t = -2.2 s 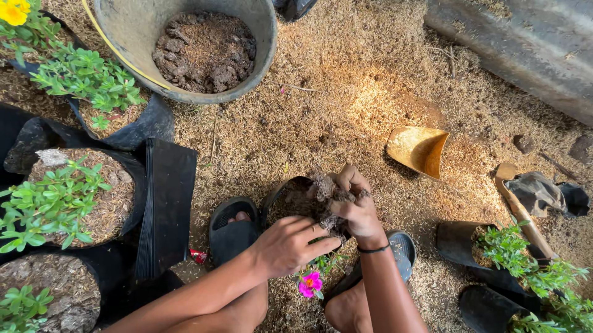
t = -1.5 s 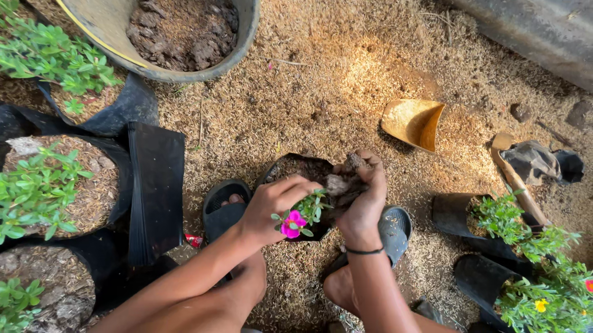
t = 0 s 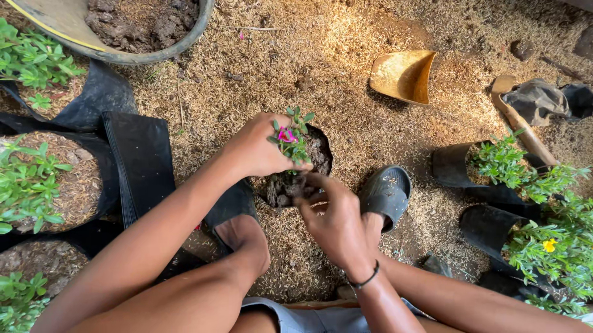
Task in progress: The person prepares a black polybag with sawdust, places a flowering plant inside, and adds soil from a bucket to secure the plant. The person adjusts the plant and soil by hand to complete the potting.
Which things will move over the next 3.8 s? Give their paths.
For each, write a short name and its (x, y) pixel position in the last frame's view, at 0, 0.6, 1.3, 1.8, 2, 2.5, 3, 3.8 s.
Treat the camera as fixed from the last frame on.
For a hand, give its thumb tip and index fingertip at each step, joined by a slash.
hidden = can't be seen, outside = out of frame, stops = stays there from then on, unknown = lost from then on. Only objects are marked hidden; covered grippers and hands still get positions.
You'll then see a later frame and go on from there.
grey bucket with yellow handle: (116, 13) (116, 13) (116, 13) outside outside outside outside outside
pink-flowered plant: (291, 137) (290, 146) (278, 176) hidden hidden hidden hidden hidden
left hand: (311, 169)/(290, 148) (303, 180)/(293, 134) (169, 79)/(157, 81) (127, 64)/(144, 76) (131, 65)/(151, 79) (134, 65)/(152, 79) (130, 68)/(150, 81) (128, 67)/(148, 80)
right hand: (294, 204)/(302, 177) (286, 198)/(288, 183) (293, 83)/(290, 62) (111, 28)/(132, 13) outside (118, 17)/outside (117, 20)/outside (154, 16)/outside

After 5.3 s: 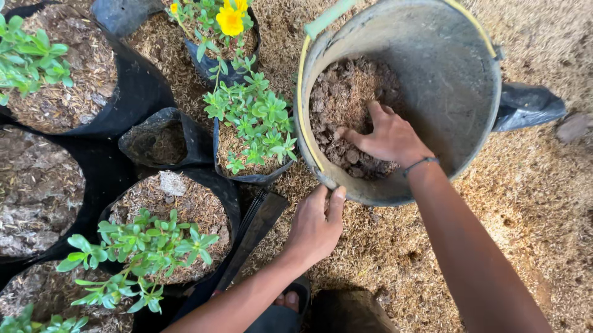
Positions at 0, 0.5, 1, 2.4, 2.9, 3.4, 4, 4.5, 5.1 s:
grey bucket with yellow handle: (398, 100) (398, 103) (404, 100) outside outside outside outside (422, 142) (414, 114)
black polybag with soil: (352, 314) (352, 314) (352, 314) (352, 314) (352, 314) (353, 303) (359, 296) (347, 312) (347, 312)
handful of brown soil: hidden (379, 107) (409, 102) outside hidden hidden hidden hidden hidden
left hand: (341, 191)/(340, 198) (340, 191)/(337, 197) (345, 203)/(330, 198) outside outside outside outside (359, 185)/(344, 188) (356, 189)/(338, 177)
right hand: (339, 128)/(372, 95) (353, 134)/(374, 102) (406, 92)/(410, 84) outside outside outside outside (445, 295)/(456, 269) (329, 122)/(361, 99)

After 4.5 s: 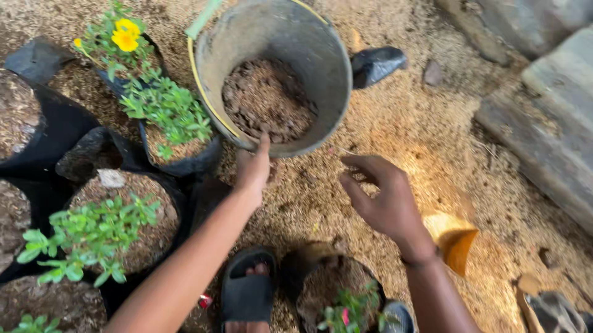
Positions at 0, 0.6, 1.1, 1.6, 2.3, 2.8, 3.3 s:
grey bucket with yellow handle: (271, 74) (272, 65) (276, 73) (281, 80) (272, 110) stops
pink-flowered plant: (350, 313) (350, 313) (350, 313) (350, 313) (350, 313) (355, 285) (357, 281)
handful of brown soil: hidden hidden (260, 99) (280, 84) (439, 219) outside (379, 331)
left hand: (270, 138)/(268, 152) (273, 146)/(263, 147) (273, 150)/(265, 149) (273, 153)/(263, 154) (285, 288)/(301, 210) (364, 317)/(377, 289) (362, 307)/(371, 290)
right hand: (342, 180)/(343, 161) (240, 107)/(263, 86) (243, 111)/(262, 88) (268, 88)/(272, 78) (442, 206)/(439, 193) (425, 325)/(409, 305) outside/(397, 317)

